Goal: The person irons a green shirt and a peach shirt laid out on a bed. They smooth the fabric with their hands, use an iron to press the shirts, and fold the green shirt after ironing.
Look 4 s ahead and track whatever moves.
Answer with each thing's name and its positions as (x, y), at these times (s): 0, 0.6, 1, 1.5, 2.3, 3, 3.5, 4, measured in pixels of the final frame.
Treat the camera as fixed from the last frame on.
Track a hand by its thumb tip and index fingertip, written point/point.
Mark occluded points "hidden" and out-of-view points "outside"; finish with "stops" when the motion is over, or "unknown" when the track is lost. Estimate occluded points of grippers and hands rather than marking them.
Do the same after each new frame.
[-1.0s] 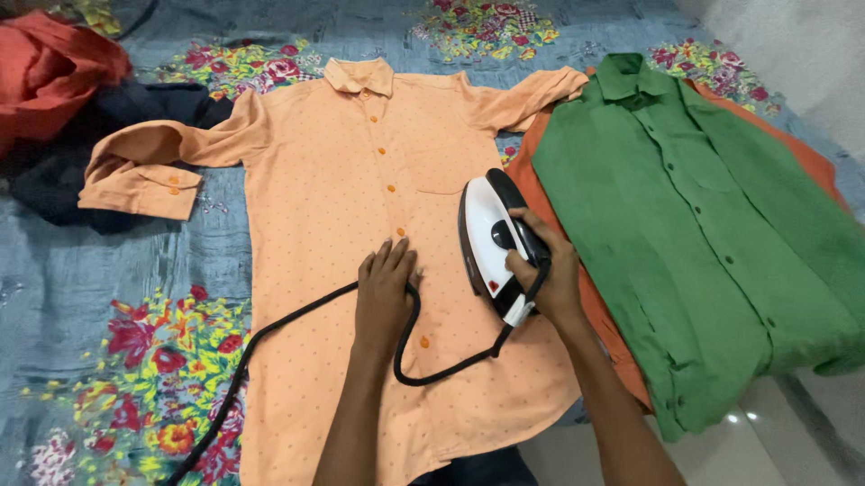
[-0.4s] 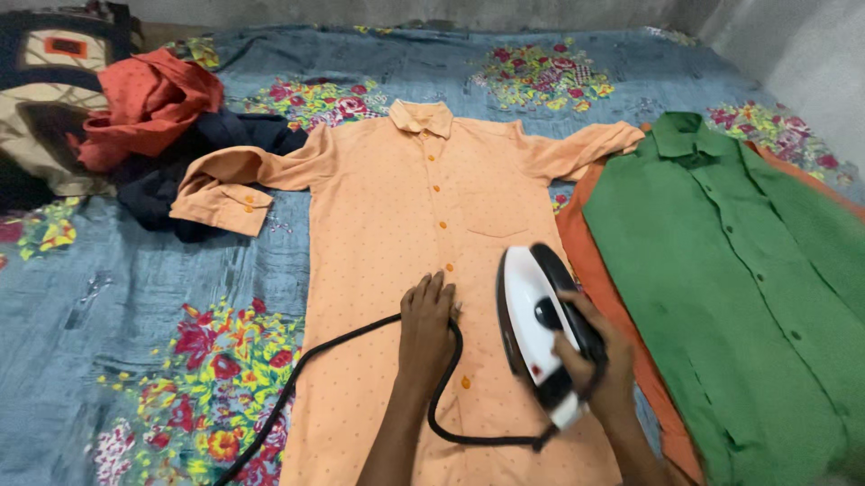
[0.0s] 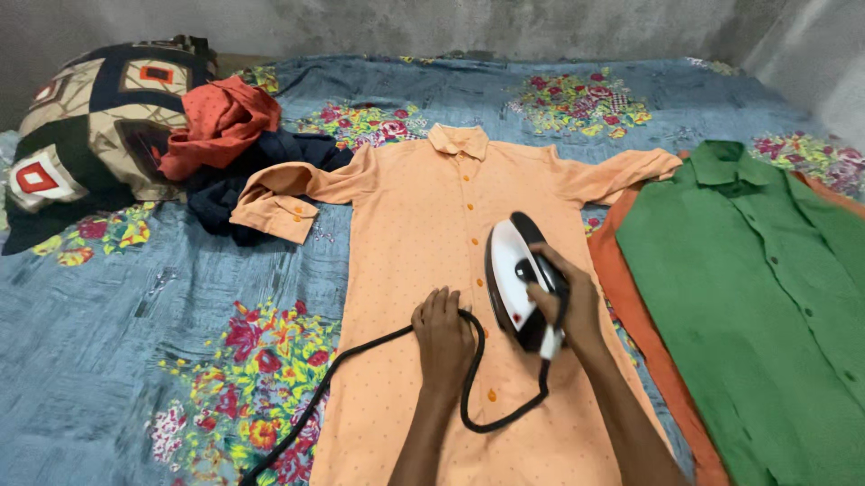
white and black clothes iron: (524, 278) (520, 285) (576, 413) (514, 232) (521, 182) (540, 227) (519, 158) (536, 205)
left hand: (460, 313)/(453, 292) (466, 308)/(463, 303) (468, 312)/(466, 308) (481, 259)/(465, 249) (477, 258)/(462, 247) (478, 269)/(463, 258) (477, 264)/(462, 252) (473, 261)/(460, 248)
right hand: (531, 290)/(533, 251) (526, 298)/(535, 259) (587, 449)/(601, 399) (526, 239)/(524, 206) (534, 190)/(529, 159) (555, 238)/(551, 205) (527, 162)/(524, 134) (552, 214)/(546, 182)

